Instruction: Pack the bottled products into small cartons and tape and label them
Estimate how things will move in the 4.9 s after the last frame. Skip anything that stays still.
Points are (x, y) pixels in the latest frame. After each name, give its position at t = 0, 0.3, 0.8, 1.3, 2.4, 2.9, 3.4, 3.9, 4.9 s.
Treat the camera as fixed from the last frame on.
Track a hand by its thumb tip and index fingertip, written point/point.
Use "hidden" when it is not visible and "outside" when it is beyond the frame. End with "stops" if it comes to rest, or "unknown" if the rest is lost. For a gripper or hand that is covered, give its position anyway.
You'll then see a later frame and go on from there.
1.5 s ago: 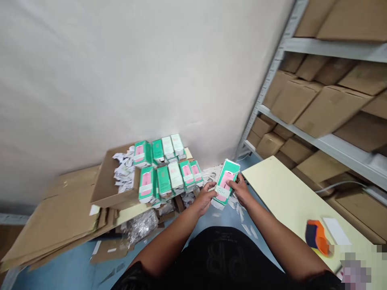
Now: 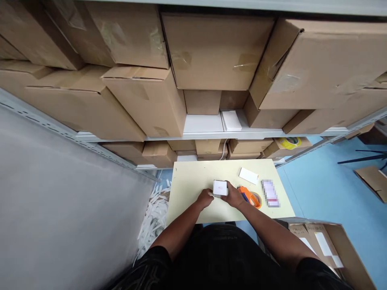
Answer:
green and pink product box: (220, 189) (221, 192) (222, 190) (224, 192) (226, 197) (229, 194) (229, 194) (228, 190) (224, 191)
pale blue bottle with metal lid: hidden hidden hidden hidden hidden hidden (231, 195) (231, 195) (234, 181)
left hand: (217, 197)/(214, 191) (216, 192)/(215, 184) (221, 191)/(218, 185) (226, 184)/(220, 183) (223, 183)/(223, 180) (229, 199)/(228, 187) (218, 197)/(221, 189) (230, 199)/(227, 191) (228, 177)/(221, 165)
right hand: (222, 197)/(223, 183) (224, 200)/(224, 182) (227, 201)/(226, 184) (226, 201)/(226, 185) (230, 209)/(228, 192) unknown

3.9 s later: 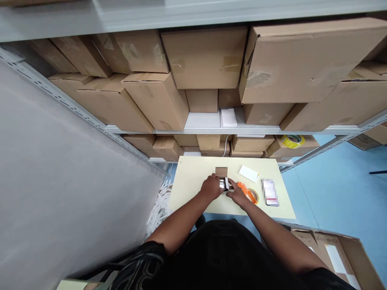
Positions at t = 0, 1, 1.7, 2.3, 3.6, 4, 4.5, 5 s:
green and pink product box: (223, 183) (220, 184) (215, 166) stops
pale blue bottle with metal lid: (223, 184) (220, 169) (229, 183) (243, 185) (204, 201) (205, 195) (220, 200) (225, 197)
left hand: (223, 190)/(221, 183) (215, 165)/(211, 155) (216, 160)/(217, 154) (239, 174)/(237, 167) (209, 200)/(207, 188) (212, 194)/(209, 183) (223, 212)/(221, 186) (226, 217)/(226, 197)
right hand: (228, 193)/(226, 179) (221, 190)/(224, 173) (231, 185)/(224, 180) (248, 191)/(239, 182) (206, 216)/(214, 200) (207, 211)/(215, 198) (216, 206)/(219, 186) (228, 182)/(227, 180)

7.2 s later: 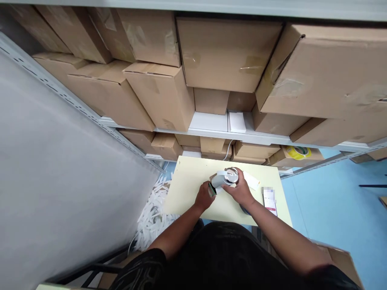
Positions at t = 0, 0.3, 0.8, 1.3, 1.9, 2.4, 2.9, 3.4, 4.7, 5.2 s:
green and pink product box: (212, 189) (213, 192) (216, 192) (219, 193) (220, 191) (218, 190) (222, 190) (221, 189) (221, 194) (195, 172)
pale blue bottle with metal lid: (224, 179) (222, 186) (220, 188) (222, 189) (223, 188) (223, 189) (223, 190) (223, 190) hidden hidden
left hand: (213, 195)/(211, 182) (213, 196)/(212, 184) (218, 197)/(214, 187) (219, 198)/(218, 186) (220, 198)/(219, 187) (219, 198)/(218, 188) (220, 202)/(216, 184) (217, 198)/(219, 189) (219, 205)/(215, 190) (194, 184)/(192, 172)
right hand: (223, 184)/(231, 168) (221, 191)/(228, 176) (222, 193)/(220, 178) (225, 194)/(218, 181) (228, 192)/(219, 186) (222, 195)/(214, 189) (229, 195)/(228, 189) (226, 180)/(227, 172) (224, 207)/(221, 195) (197, 185)/(196, 176)

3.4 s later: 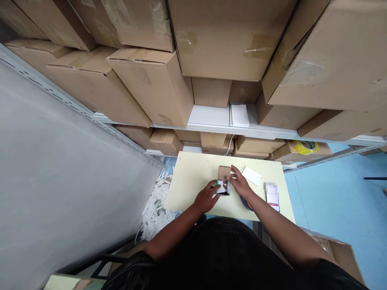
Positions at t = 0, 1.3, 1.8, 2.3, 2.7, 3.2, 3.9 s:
green and pink product box: (223, 187) (223, 190) (195, 168) (192, 160) stops
left hand: (218, 195)/(220, 186) (221, 202)/(216, 186) (195, 180)/(192, 168) (188, 173)/(183, 164) (181, 201)/(181, 198) (199, 234)/(197, 229) outside
right hand: (228, 178)/(228, 169) (226, 204)/(223, 191) (198, 182)/(197, 173) (195, 177)/(198, 168) (212, 189)/(211, 186) (222, 198)/(220, 197) outside

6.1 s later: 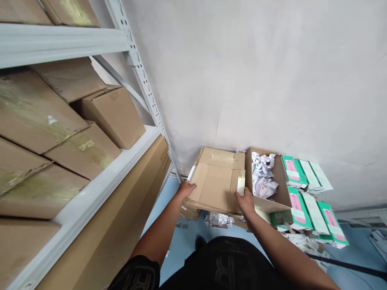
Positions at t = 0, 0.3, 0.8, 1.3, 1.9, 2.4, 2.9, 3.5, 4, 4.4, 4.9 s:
brown cardboard carton: (216, 179) (217, 181) (215, 186) (219, 176) (321, 166) outside outside outside outside outside outside
left hand: (196, 185)/(192, 185) (196, 188)/(194, 186) (195, 191)/(196, 186) (194, 180)/(194, 175) (260, 196)/(251, 183) outside outside outside outside outside outside

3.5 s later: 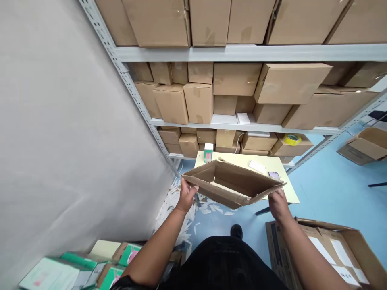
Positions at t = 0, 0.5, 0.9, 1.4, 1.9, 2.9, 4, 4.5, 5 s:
brown cardboard carton: (232, 183) (242, 167) (240, 168) (232, 168) (234, 168) (227, 172) (225, 172) (222, 174) (222, 174)
orange and blue tape dispenser: (260, 181) (260, 181) (260, 181) (260, 181) (260, 181) (260, 181) (258, 170) (226, 172) (224, 171)
left hand: (196, 186)/(192, 177) (221, 172)/(213, 167) (215, 164)/(211, 161) (220, 169)/(214, 154) (217, 162)/(219, 158) (214, 171)/(213, 165) (214, 172)/(217, 170) (212, 163)/(216, 167) (213, 166)/(214, 168)
right hand: (266, 189)/(264, 179) (255, 156)/(247, 159) (252, 164)/(249, 165) (248, 173)/(252, 165) (258, 170)/(252, 167) (240, 180)/(242, 170) (256, 169)/(258, 174) (226, 169)/(232, 174) (224, 168)/(229, 173)

